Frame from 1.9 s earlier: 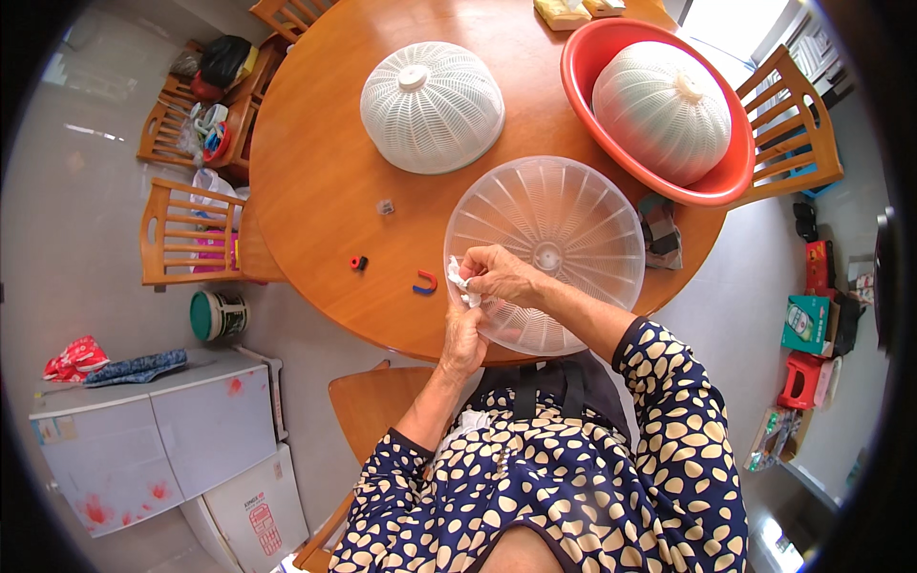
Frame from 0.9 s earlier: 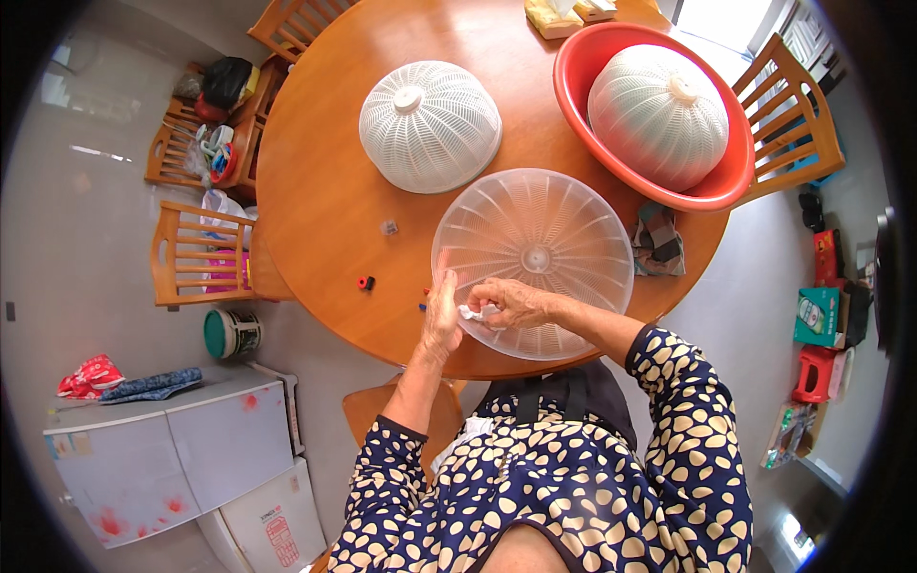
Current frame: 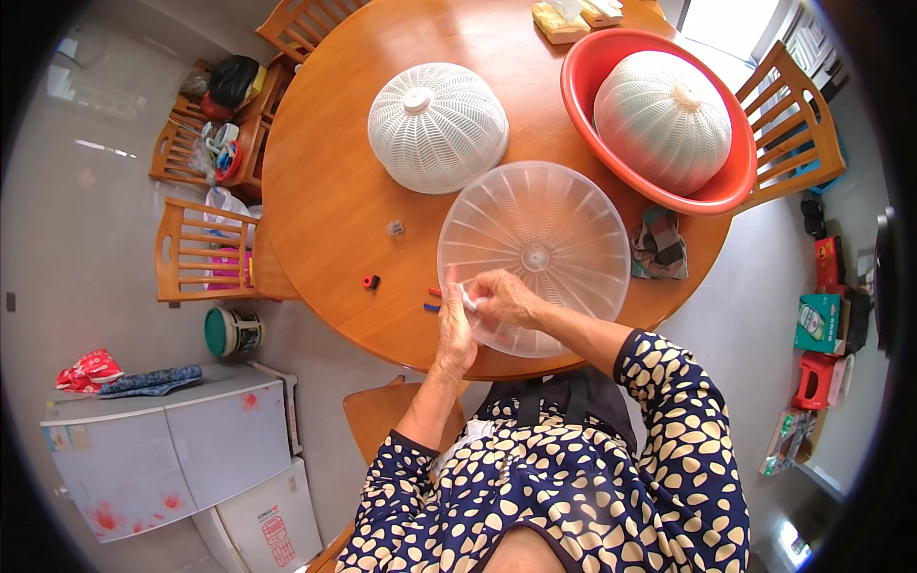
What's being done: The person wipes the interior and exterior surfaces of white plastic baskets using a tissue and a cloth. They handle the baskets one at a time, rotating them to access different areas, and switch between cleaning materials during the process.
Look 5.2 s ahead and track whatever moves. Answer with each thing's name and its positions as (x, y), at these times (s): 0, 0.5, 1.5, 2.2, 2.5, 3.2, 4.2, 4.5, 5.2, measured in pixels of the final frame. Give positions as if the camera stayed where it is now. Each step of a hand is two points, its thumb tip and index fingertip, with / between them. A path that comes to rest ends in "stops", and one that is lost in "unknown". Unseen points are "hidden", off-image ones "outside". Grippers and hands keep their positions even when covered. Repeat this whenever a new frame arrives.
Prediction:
translucent white plastic basket: (533, 258) (533, 257) (529, 255) (528, 251) (528, 255) (521, 261) (520, 268) (528, 274) (531, 295)
crumpled white tissue: (467, 298) (472, 243) (485, 269) (470, 264) (463, 272) (451, 230) (517, 239) (546, 253) (561, 294)
left hand: (450, 283)/(459, 270) (467, 292)/(456, 269) (475, 306)/(456, 274) (476, 307)/(448, 268) (475, 315)/(449, 274) (467, 323)/(446, 279) (441, 301)/(432, 251) (444, 298)/(443, 251) (447, 311)/(452, 264)
right hand: (475, 304)/(473, 303) (492, 257)/(480, 244) (488, 294)/(486, 283) (477, 280)/(471, 259) (475, 265)/(471, 253) (463, 236)/(459, 229) (530, 256)/(531, 248) (559, 250)/(562, 238) (576, 321)/(579, 313)

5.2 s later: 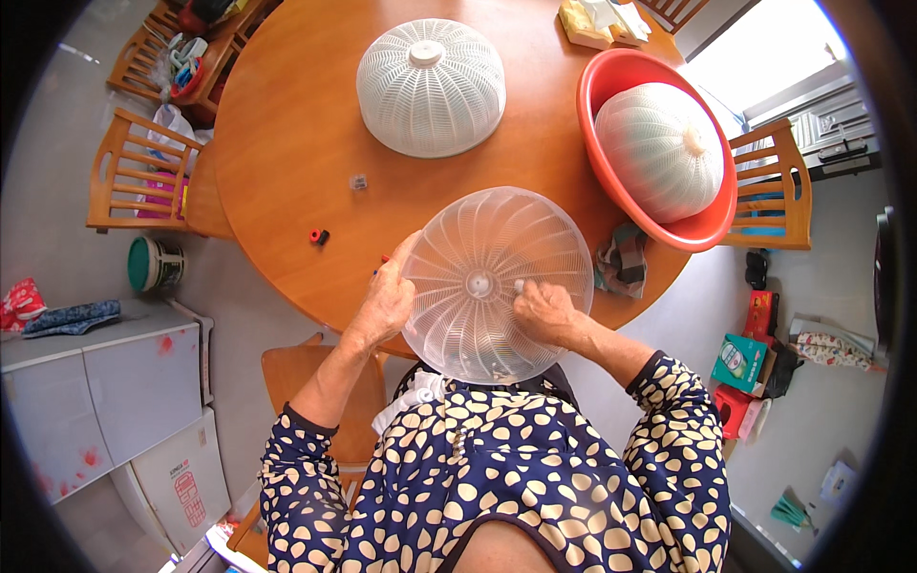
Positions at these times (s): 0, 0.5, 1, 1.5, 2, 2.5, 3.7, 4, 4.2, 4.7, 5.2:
translucent white plastic basket: (496, 285) (495, 283) (495, 274) (479, 263) (480, 250) (456, 219) (438, 75) (436, 74) (434, 79) (436, 93) (433, 82)
crumpled white tissue: (519, 286) (496, 289) (457, 317) (497, 295) (504, 260) (472, 329) (523, 300) stops
left hand: (404, 285)/(418, 235) (402, 289)/(414, 239) (402, 285)/(406, 232) (388, 281)/(384, 224) (397, 283)/(385, 229) (379, 266)/(369, 236) (317, 135)/(342, 110) (344, 82)/(357, 91) (355, 80)/(364, 95) (356, 80)/(373, 97) (431, 90)/(403, 67)
right hand: (526, 316)/(530, 308) (518, 299)/(521, 290) (463, 339)/(457, 333) (492, 328)/(492, 324) (490, 298)/(492, 290) (475, 335)/(464, 327) (518, 102)/(562, 65) (488, 55)/(533, 53) (479, 54)/(520, 57) (483, 66)/(511, 63) (660, 129)/(671, 120)

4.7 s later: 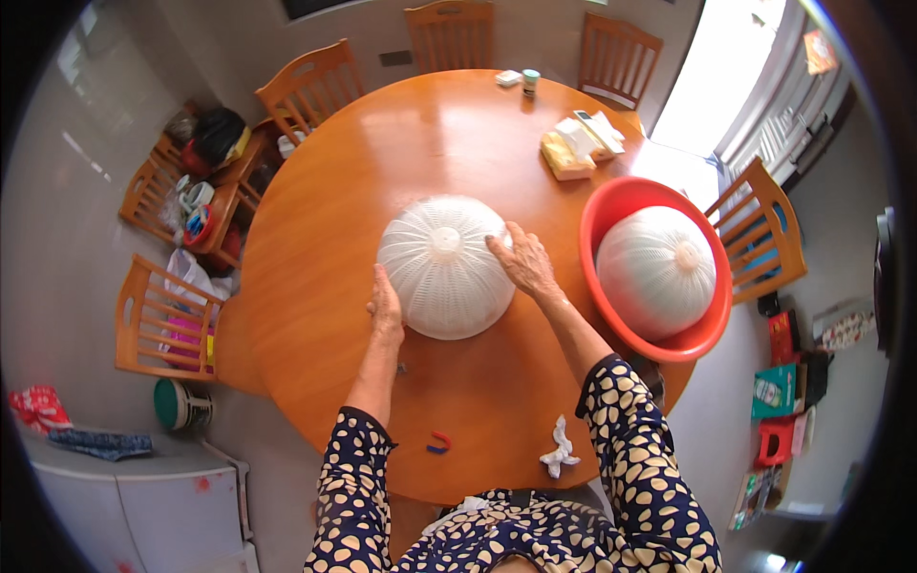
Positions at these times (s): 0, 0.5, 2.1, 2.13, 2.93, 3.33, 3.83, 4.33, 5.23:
translucent white plastic basket: (655, 271) (655, 271) (684, 285) (682, 282) (493, 413) (515, 402) (512, 395) (528, 412) (529, 408)
crumpled white tissue: (559, 450) (559, 450) (559, 450) (559, 450) (603, 428) (622, 418) (582, 397) (579, 381) (599, 347)
left hand: (373, 264)/(388, 272) (451, 287)/(421, 264) (666, 330)/(624, 298) (663, 333)/(622, 302) (418, 464)/(423, 437) (442, 428)/(460, 413) (442, 423)/(448, 412) (548, 442)/(518, 398) (544, 445)/(520, 398)
right hand: (487, 241)/(509, 225) (649, 263)/(658, 249) (736, 269)/(731, 247) (737, 272)/(731, 247) (544, 455)/(539, 440) (623, 402)/(619, 394) (574, 395)/(576, 383) (574, 394)/(579, 370) (587, 357)/(600, 331)

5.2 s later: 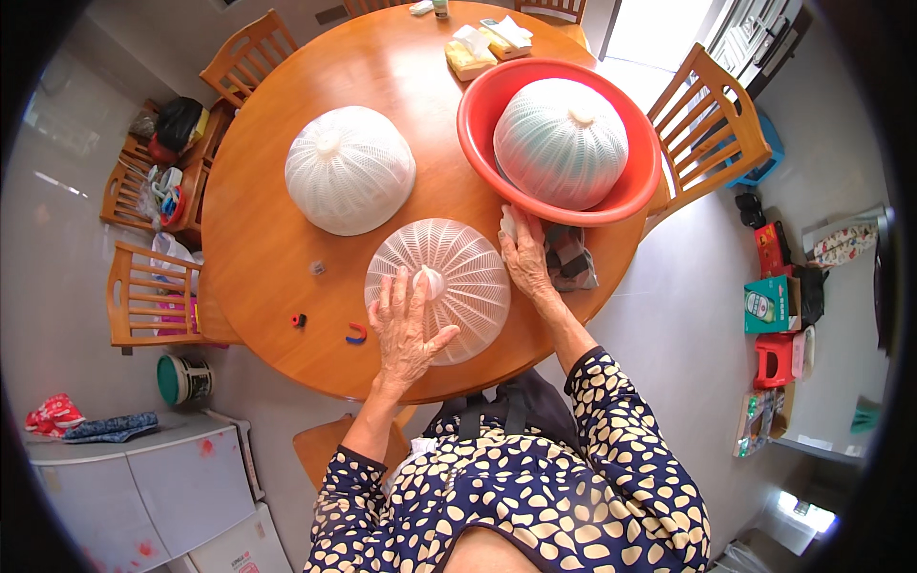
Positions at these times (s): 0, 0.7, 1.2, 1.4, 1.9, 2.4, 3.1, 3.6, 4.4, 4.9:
striped grey and teal cloth: (569, 258) (558, 283) (460, 301) (455, 250) (465, 302) (431, 212) (453, 260) (423, 243) (392, 240) (481, 239)
left hand: (459, 331)/(421, 278) (453, 330)/(415, 280) (455, 329)/(421, 277) (460, 331)/(425, 277) (471, 349)/(422, 278) (467, 351)/(425, 282) (488, 340)/(422, 290) (483, 349)/(426, 292) (485, 358)/(437, 297) (486, 361)/(437, 298)
right hand: (500, 238)/(510, 209) (574, 272)/(575, 272) (460, 318)/(463, 293) (468, 261)/(466, 239) (470, 320)/(466, 308) (438, 214)/(432, 202) (473, 280)/(457, 266) (447, 257)/(429, 246) (396, 237)/(400, 244) (489, 255)/(486, 244)

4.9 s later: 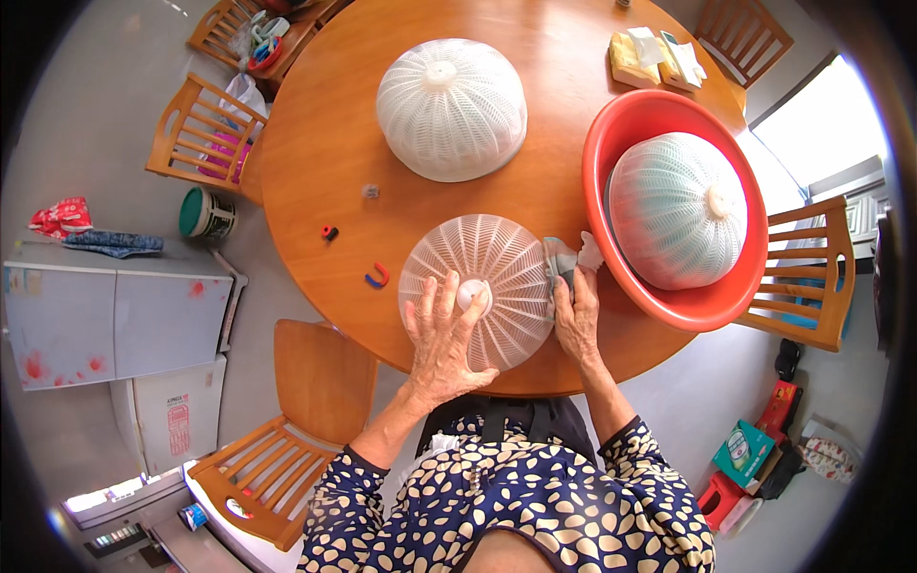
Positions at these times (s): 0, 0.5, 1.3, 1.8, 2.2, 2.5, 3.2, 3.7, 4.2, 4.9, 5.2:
translucent white plastic basket: (477, 292) (473, 297) (469, 299) (467, 306) (462, 308) (462, 302) (464, 301) (476, 299) (466, 313) (491, 295) (490, 295)
striped grey and teal cloth: (559, 262) (446, 236) (532, 279) (413, 280) (418, 251) (487, 207) (436, 243) (498, 326) (405, 386) (373, 268) (446, 244)
left hand: (493, 373)/(484, 295) (495, 370)/(487, 296) (503, 364)/(502, 303) (505, 367)/(505, 306) (504, 371)/(503, 305) (505, 374)/(499, 310) (494, 370)/(488, 305) (490, 355)/(473, 291) (402, 363)/(421, 334) (389, 275)/(370, 249) (472, 295)/(473, 269)
right hand: (556, 277)/(559, 264) (439, 261)/(429, 250) (546, 289)/(536, 271) (423, 282)/(415, 278) (417, 245)/(424, 243) (479, 197)/(491, 205) (455, 262)/(439, 249) (500, 358)/(495, 341) (421, 372)/(427, 346) (496, 305)/(520, 267) (496, 303)/(515, 266)

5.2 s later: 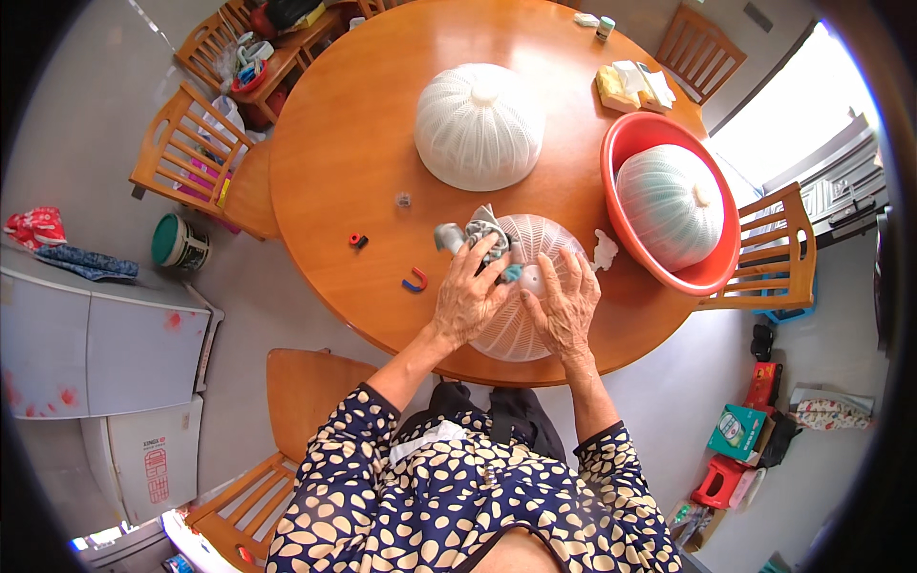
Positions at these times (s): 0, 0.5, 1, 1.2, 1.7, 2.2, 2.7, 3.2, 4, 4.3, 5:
striped grey and teal cloth: (481, 241) (497, 235) (475, 294) (459, 340) (450, 304) (432, 289) (411, 325) (412, 328) (415, 338) (413, 339) (481, 310)
left hand: (507, 286)/(509, 261) (520, 259)/(528, 225) (475, 326)/(496, 320) (437, 325)/(461, 311) (406, 282)/(438, 273) (399, 281)/(414, 266) (364, 307)/(397, 303) (367, 317)/(388, 304) (367, 319)/(373, 298) (410, 334)/(378, 298) (503, 330)/(505, 307)
right hand: (526, 294)/(543, 257) (533, 297)/(549, 260) (535, 292)/(551, 257) (536, 291)/(552, 257) (534, 291)/(551, 257) (460, 304)/(470, 294) (467, 253)/(468, 246) (431, 339)/(426, 312) (458, 323)/(438, 310) (460, 350)/(453, 331) (530, 293)/(544, 252)

